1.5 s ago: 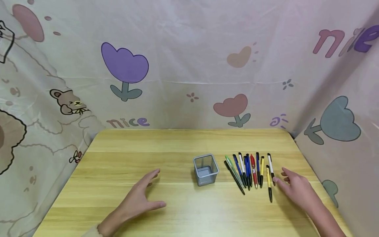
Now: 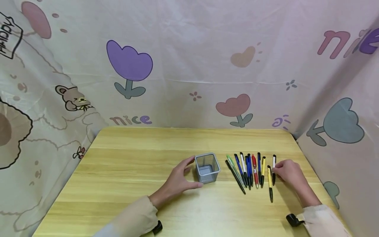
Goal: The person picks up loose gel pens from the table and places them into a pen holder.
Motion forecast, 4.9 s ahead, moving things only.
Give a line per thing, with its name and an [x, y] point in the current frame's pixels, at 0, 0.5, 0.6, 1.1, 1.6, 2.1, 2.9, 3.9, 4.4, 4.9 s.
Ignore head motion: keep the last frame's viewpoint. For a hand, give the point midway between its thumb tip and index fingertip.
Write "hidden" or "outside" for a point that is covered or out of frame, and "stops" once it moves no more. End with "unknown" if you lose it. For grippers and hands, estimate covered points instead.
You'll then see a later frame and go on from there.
white pen with black grip: [274, 170] [277, 172] [277, 173] [279, 169] [263, 158] [242, 151] [222, 159] [215, 171] stops
right hand: [273, 170] [275, 175] [276, 174] [278, 170] [262, 157] [239, 152] [219, 160] [216, 174] [215, 175] [224, 173]

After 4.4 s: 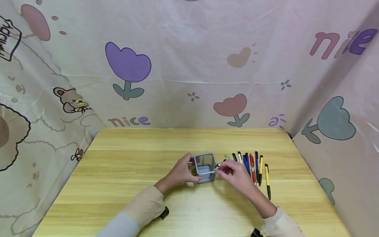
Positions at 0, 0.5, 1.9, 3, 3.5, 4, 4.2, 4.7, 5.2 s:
yellow pen with black grip: [268, 182] [268, 182] [268, 182] [275, 182] [270, 177] [262, 169] [256, 167] [241, 155] [227, 151]
right hand: [214, 173] [223, 171] [267, 171] [270, 171] [267, 163] [259, 157] [253, 155] [241, 145] [230, 142]

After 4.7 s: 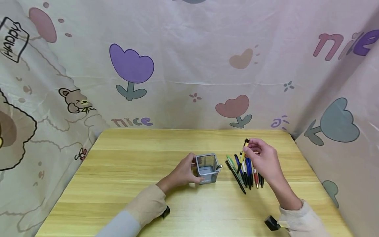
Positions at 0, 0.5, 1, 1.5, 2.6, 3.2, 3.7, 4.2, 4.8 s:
yellow pen with black grip: [242, 156] [229, 151] [223, 156] [216, 162] [214, 166] stops
right hand: [243, 146] [232, 143] [224, 148] [218, 158] [218, 164] [232, 162] [251, 158] [261, 161] [264, 169]

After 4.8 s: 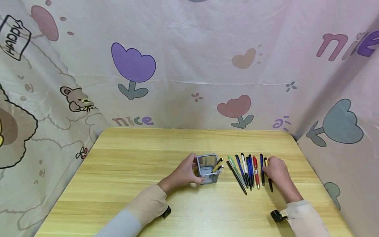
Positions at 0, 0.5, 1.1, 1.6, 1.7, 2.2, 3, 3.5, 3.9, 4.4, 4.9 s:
yellow pen with black grip: [269, 174] [269, 175] [264, 167] [248, 159] [246, 157] [236, 155] [225, 159] [221, 164] [218, 168] [216, 167] [214, 167]
right hand: [265, 170] [266, 165] [262, 156] [249, 150] [247, 150] [241, 147] [229, 152] [221, 160] [219, 164] [219, 165] [228, 165]

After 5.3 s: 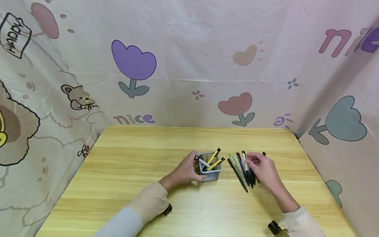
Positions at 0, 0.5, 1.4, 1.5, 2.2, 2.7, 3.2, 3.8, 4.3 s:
blue pen with black grip: [264, 155] [264, 155] [268, 170] [268, 169] [260, 160] [248, 151] [236, 148] [221, 155] [213, 161]
right hand: [244, 159] [259, 157] [265, 161] [265, 160] [259, 152] [248, 144] [236, 144] [219, 151] [210, 161]

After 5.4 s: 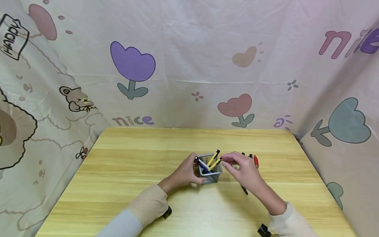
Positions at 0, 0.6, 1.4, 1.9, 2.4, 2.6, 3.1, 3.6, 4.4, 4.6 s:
red gel pen: [256, 161] [256, 161] [256, 161] [259, 175] [263, 177] [264, 177] [259, 166] [245, 159] [224, 159] [220, 163]
right hand: [219, 163] [251, 153] [256, 162] [257, 167] [258, 167] [259, 164] [255, 153] [246, 144] [227, 148] [220, 154]

